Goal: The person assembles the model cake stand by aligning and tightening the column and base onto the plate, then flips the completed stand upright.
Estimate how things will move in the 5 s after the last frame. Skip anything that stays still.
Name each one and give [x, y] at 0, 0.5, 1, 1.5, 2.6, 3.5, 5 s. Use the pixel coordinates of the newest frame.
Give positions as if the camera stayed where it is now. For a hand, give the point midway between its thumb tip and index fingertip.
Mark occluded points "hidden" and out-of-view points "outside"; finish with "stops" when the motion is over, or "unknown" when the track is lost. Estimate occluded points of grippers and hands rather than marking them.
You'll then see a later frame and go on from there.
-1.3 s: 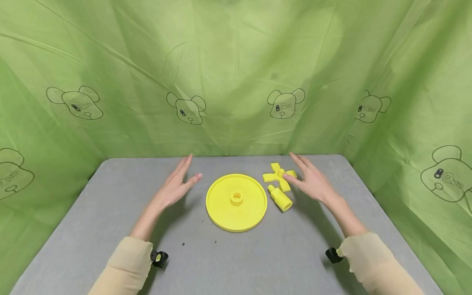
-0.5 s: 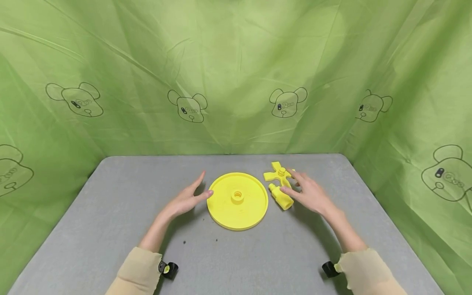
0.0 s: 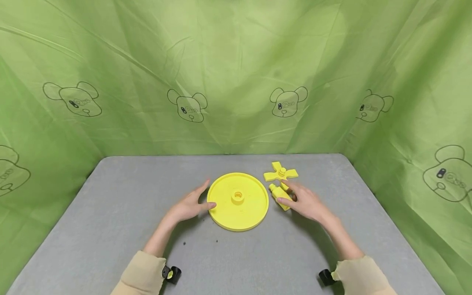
yellow threaded column: [281, 197] [281, 196] [280, 195] [280, 196] [282, 188] [278, 170] [247, 180]
left hand: [210, 192] [211, 197] stops
right hand: [278, 190] [277, 196] [277, 194] [279, 194] [283, 187] [277, 171] [246, 177]

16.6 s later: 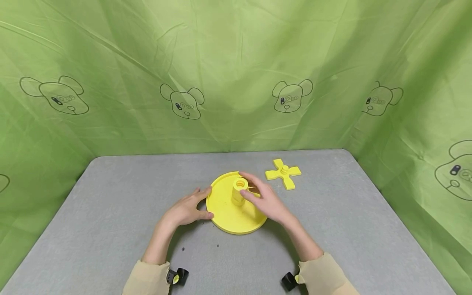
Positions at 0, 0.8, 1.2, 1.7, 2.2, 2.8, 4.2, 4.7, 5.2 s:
right hand: [238, 183] [238, 185] [238, 183] [237, 185] [237, 185] [263, 177] [288, 178] [289, 175] [291, 162]

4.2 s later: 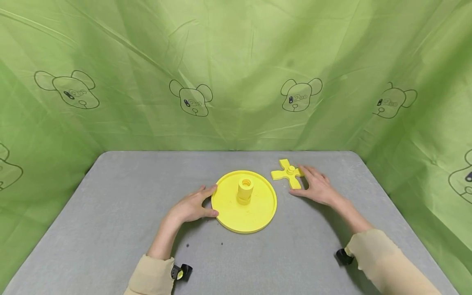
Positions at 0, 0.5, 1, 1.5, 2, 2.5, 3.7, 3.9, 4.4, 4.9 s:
yellow cross-shaped base: [289, 173] [288, 171] [290, 167] [294, 164] [292, 159] [278, 163] [254, 174] [251, 175] [245, 176] [243, 178]
right hand: [295, 178] [296, 175] [298, 162] [301, 151] [297, 145] [280, 148] [241, 168] [238, 171] [229, 177] [225, 182]

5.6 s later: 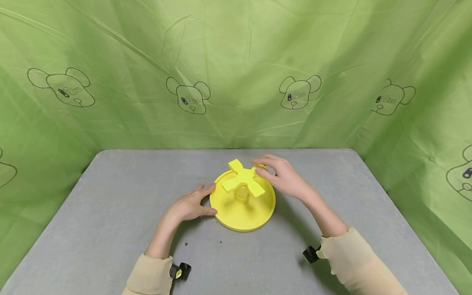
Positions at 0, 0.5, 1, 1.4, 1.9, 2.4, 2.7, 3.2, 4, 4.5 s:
right hand: [252, 167] [259, 180] [255, 193] [262, 181] [265, 176] [260, 187] [263, 181] [259, 179] [261, 181] [257, 181]

